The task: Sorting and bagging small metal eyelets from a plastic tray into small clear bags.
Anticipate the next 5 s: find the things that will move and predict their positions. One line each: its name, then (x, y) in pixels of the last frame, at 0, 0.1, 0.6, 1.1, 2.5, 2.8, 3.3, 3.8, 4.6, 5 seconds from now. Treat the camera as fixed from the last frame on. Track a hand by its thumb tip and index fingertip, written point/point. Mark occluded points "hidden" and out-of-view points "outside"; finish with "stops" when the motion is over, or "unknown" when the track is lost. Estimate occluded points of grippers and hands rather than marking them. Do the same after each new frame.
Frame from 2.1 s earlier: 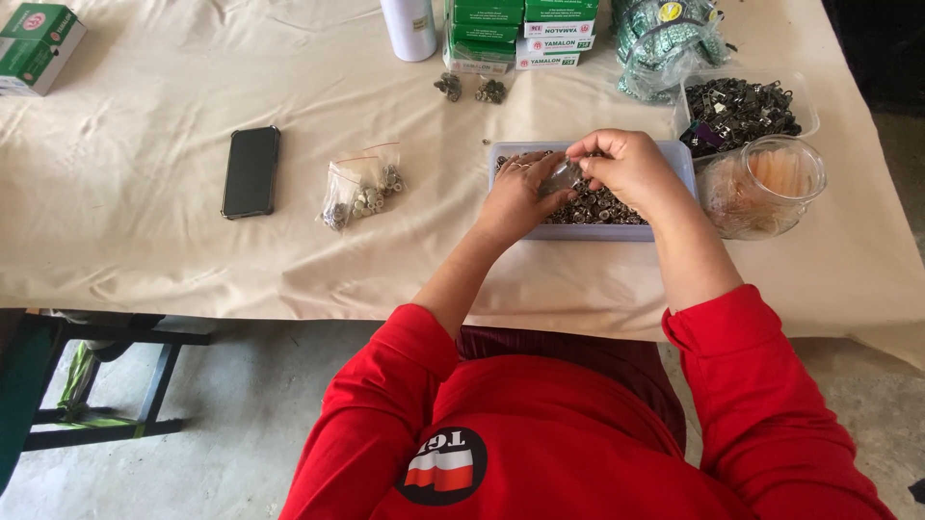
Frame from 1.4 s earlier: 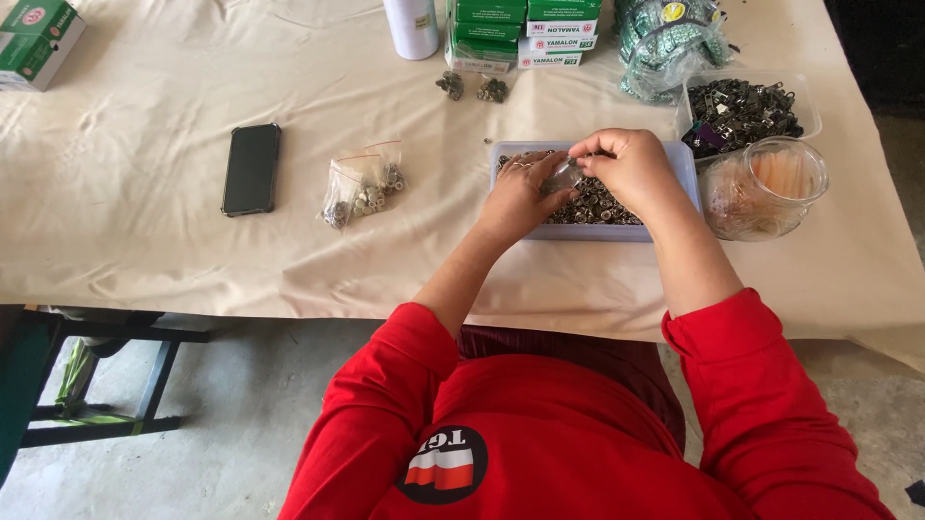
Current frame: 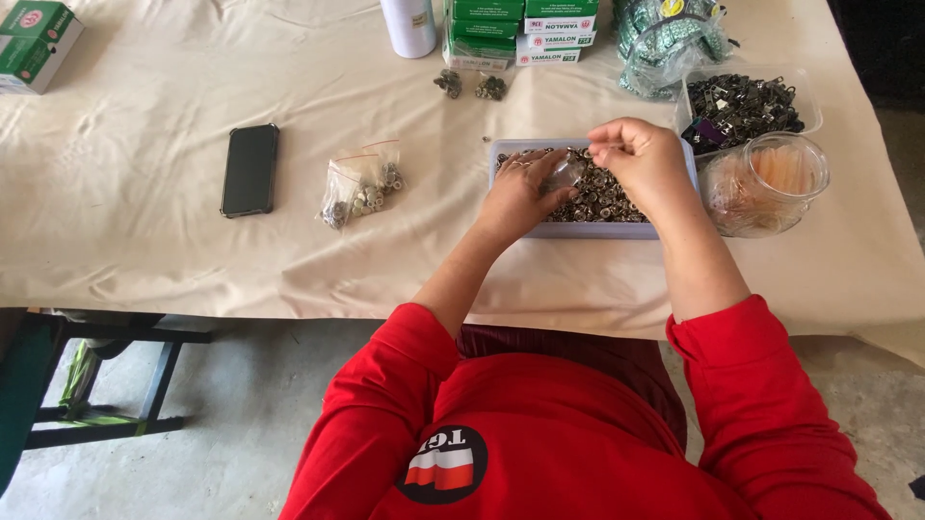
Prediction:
right hand: (604, 152)/(587, 139) (602, 151)/(586, 135) (610, 204)/(600, 178) (614, 188)/(609, 172) (594, 164)/(586, 148) (588, 164)/(581, 150) (587, 167)/(579, 152) (587, 165)/(580, 149) (598, 194)/(593, 182) (610, 179)/(611, 163)

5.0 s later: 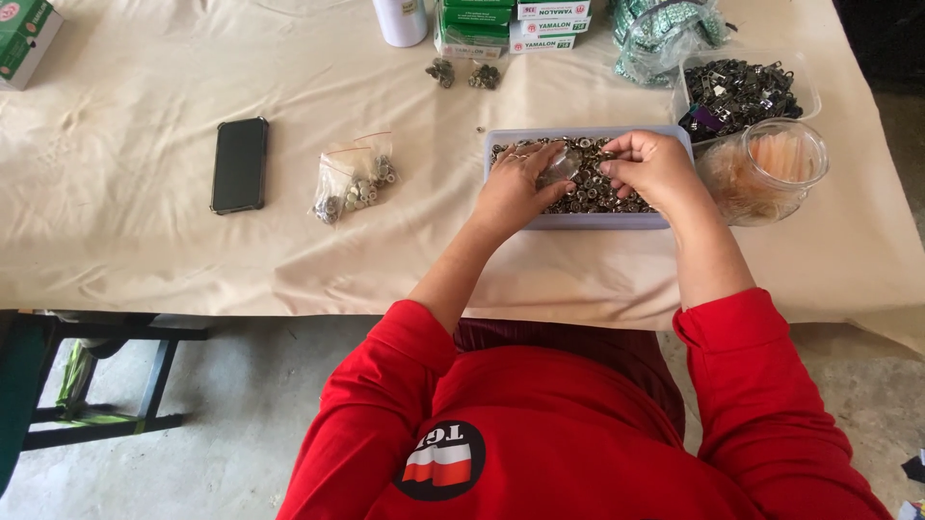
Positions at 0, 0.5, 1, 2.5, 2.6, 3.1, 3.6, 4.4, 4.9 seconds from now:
right hand: (606, 169)/(606, 152) (593, 153)/(588, 140) (598, 152)/(594, 137) (599, 148)/(594, 135) (603, 149)/(598, 138) (600, 175)/(595, 166) (582, 162)/(574, 148) (582, 160)/(575, 144) (580, 157)/(565, 143)

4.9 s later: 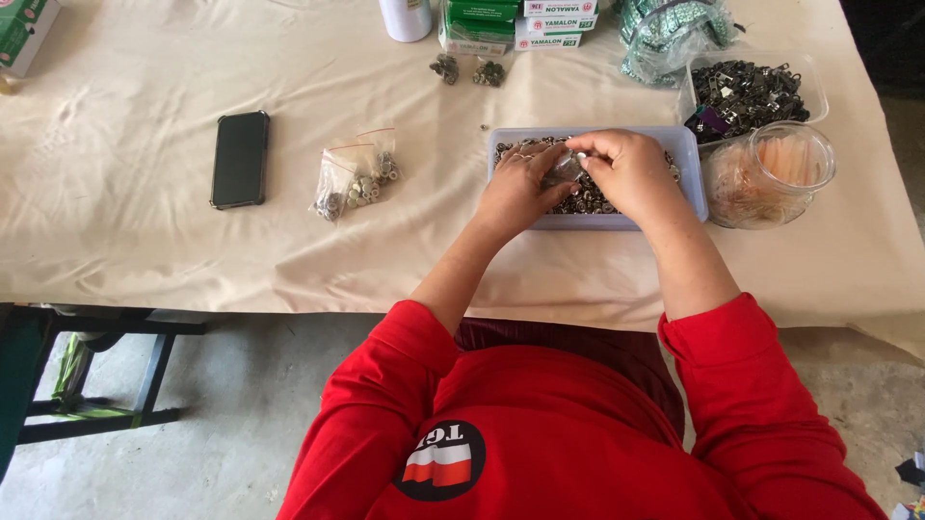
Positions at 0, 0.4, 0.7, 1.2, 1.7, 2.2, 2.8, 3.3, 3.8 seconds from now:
small clear zip bag of eyelets: (564, 168) (563, 167) (518, 153) (547, 200) (536, 227) (340, 184) stops
left hand: (574, 188)/(566, 144) (575, 185)/(566, 143) (512, 138)/(535, 114) (530, 168)/(585, 180) (550, 229)/(558, 211) (384, 168)/(377, 148) (527, 238)/(531, 182) (508, 215)/(489, 171) (308, 190)/(347, 165)
right hand: (585, 157)/(571, 142) (597, 153)/(578, 140) (610, 154)/(599, 139) (578, 180)/(583, 178) (560, 216)/(550, 209) (651, 213)/(646, 196) (780, 179)/(799, 158) (778, 163)/(773, 139) (774, 153)/(793, 137)

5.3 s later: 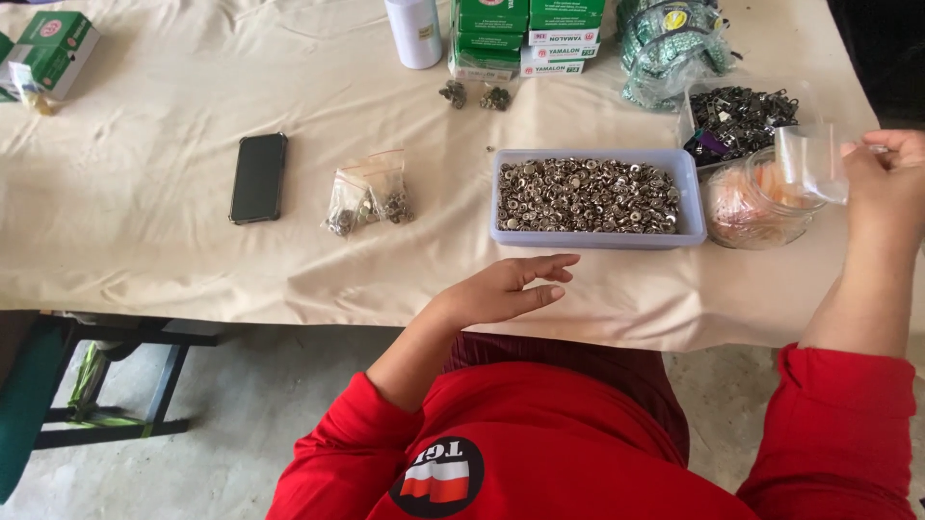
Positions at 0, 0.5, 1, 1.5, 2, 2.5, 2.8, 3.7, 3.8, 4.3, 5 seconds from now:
small clear zip bag: (812, 162) (745, 192) (690, 209) (625, 229) (547, 253) (562, 314) (558, 318) (546, 333) (543, 312) (528, 163) (538, 165)
empty clear zip bag: (809, 159) (742, 191) (718, 194) (687, 197) (687, 197) (687, 197) (687, 197) (687, 197) (687, 197) (678, 198) (779, 172)
left hand: (557, 294)/(576, 258) (559, 296)/(578, 260) (569, 285)/(579, 231) (581, 282)/(592, 281) (579, 260)/(579, 249) (572, 306)/(583, 323) (574, 330)/(583, 345) (556, 339)/(576, 317) (553, 313)/(579, 281) (550, 171)/(532, 135) (552, 179)/(534, 140)
right hand: (851, 144)/(869, 134) (779, 187)/(765, 171) unknown

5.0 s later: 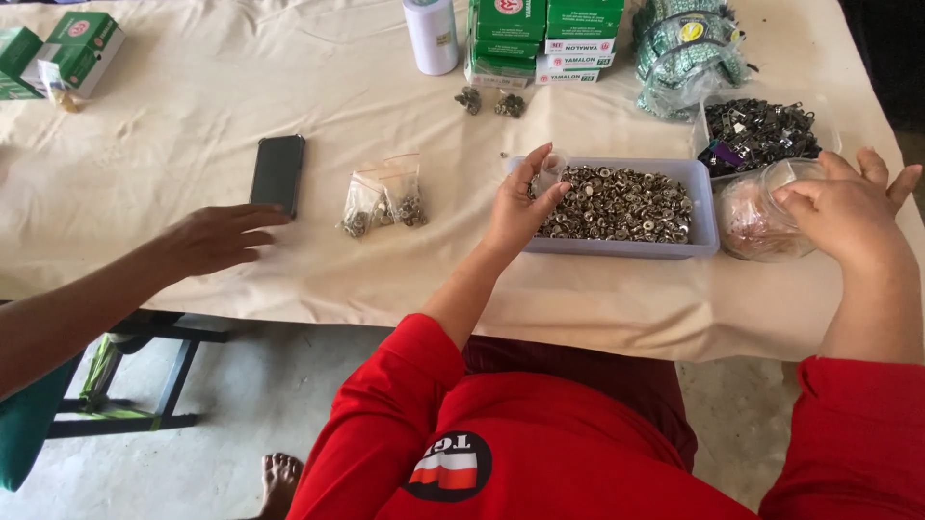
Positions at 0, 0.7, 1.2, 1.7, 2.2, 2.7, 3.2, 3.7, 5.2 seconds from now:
small clear zip bag: (551, 172) (544, 165) (566, 172) (566, 175) (564, 174) (565, 178) (568, 180) stops
left hand: (564, 187)/(548, 147) (565, 176)/(544, 136) (586, 184)/(568, 140) (585, 192)/(569, 145) (581, 193)/(564, 146) (583, 197)/(568, 147) (582, 200)/(570, 150) (584, 203)/(575, 155) (584, 206)/(578, 161)
right hand: (781, 188)/(777, 199) (586, 214)/(571, 199) (618, 226)/(614, 208) (619, 189)/(617, 175) (617, 204)/(611, 191) (616, 211)/(610, 206) (620, 207)/(616, 194) (611, 169)/(605, 158) (601, 170)/(591, 161)

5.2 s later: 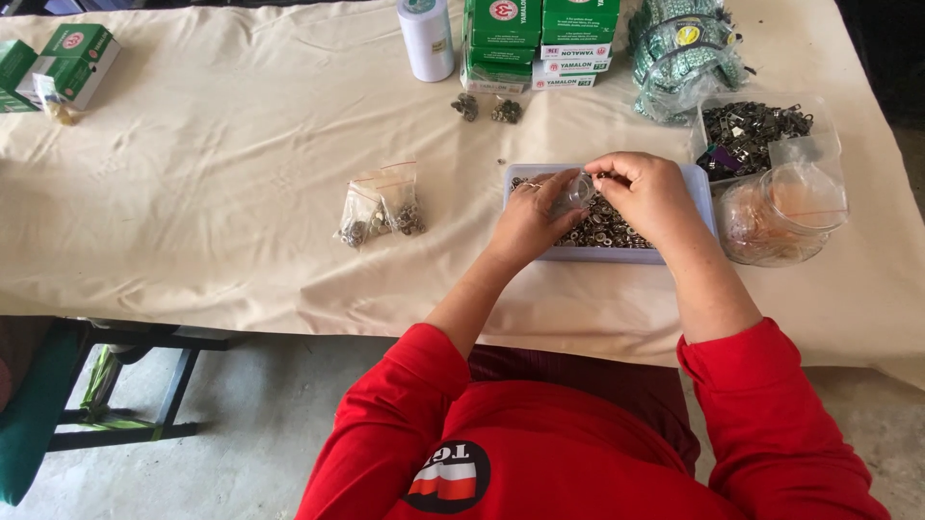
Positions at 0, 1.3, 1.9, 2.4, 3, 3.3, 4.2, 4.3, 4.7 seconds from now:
right hand: (601, 180)/(591, 171) (610, 223)/(615, 214) (611, 220)/(616, 215) (614, 221)/(620, 218) (614, 220)/(622, 220) (617, 233)/(618, 222) (622, 190)/(614, 173) (610, 191)/(602, 175) (608, 188)/(604, 172)

